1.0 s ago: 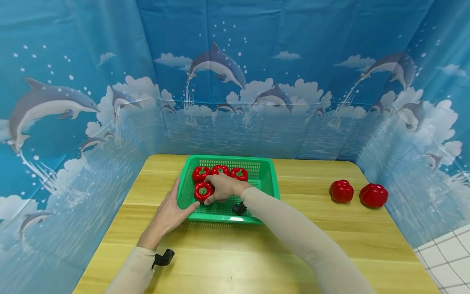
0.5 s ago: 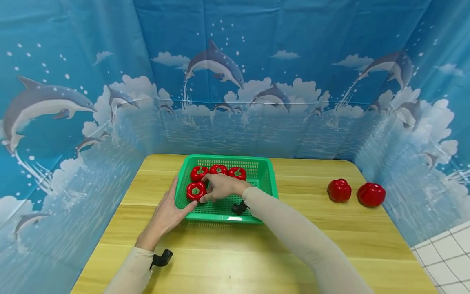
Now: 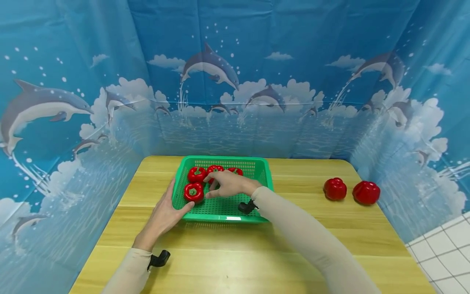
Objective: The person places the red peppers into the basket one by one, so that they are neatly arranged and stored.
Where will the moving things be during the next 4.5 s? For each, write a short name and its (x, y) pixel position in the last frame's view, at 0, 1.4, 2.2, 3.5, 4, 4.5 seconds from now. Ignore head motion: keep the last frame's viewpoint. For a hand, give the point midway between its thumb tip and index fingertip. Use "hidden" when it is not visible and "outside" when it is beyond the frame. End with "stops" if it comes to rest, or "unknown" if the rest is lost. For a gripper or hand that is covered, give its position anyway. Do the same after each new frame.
right hand: (211, 190) (257, 181) (301, 176) (330, 182) stops

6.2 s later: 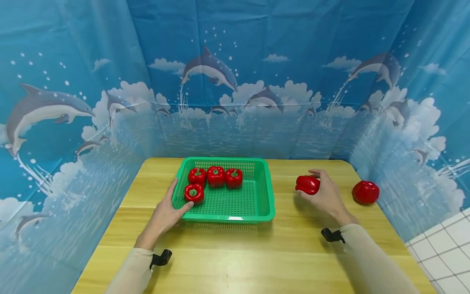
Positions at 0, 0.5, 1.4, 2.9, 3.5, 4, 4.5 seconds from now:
red bell pepper: (308, 185) (302, 185) (287, 178) (249, 179) (236, 181) (233, 182) (229, 186)
right hand: (311, 180) (302, 183) (288, 175) (249, 181) (239, 181) (236, 183) (234, 187)

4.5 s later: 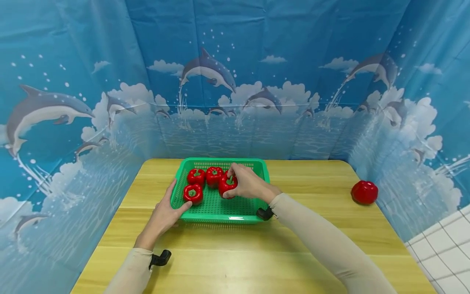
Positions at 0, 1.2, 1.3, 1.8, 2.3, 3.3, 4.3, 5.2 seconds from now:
red bell pepper: (228, 186) (215, 194) stops
right hand: (233, 187) (223, 196) (223, 196) (222, 192) (235, 188) (294, 178) (362, 179) (365, 185)

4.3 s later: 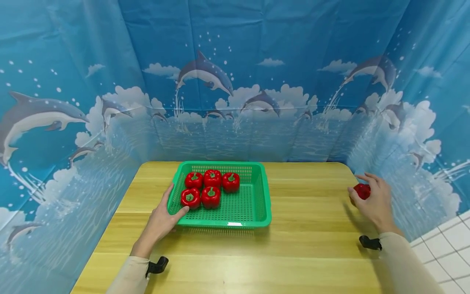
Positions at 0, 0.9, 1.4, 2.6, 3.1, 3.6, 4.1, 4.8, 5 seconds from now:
red bell pepper: (361, 194) (358, 193) (353, 196) (342, 193) (334, 194) (325, 193) (315, 191) (306, 190) (302, 190)
right hand: (361, 182) (363, 188) (356, 191) (347, 188) (340, 187) (331, 187) (321, 185) (309, 183) (305, 183)

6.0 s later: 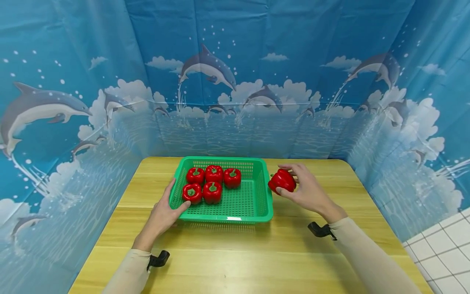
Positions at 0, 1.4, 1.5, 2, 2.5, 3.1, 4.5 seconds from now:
red bell pepper: (283, 182) (247, 182) (246, 181) (239, 181) (235, 182) (233, 187) (231, 193)
right hand: (285, 178) (249, 179) (248, 178) (243, 178) (242, 180) (239, 187) (244, 189)

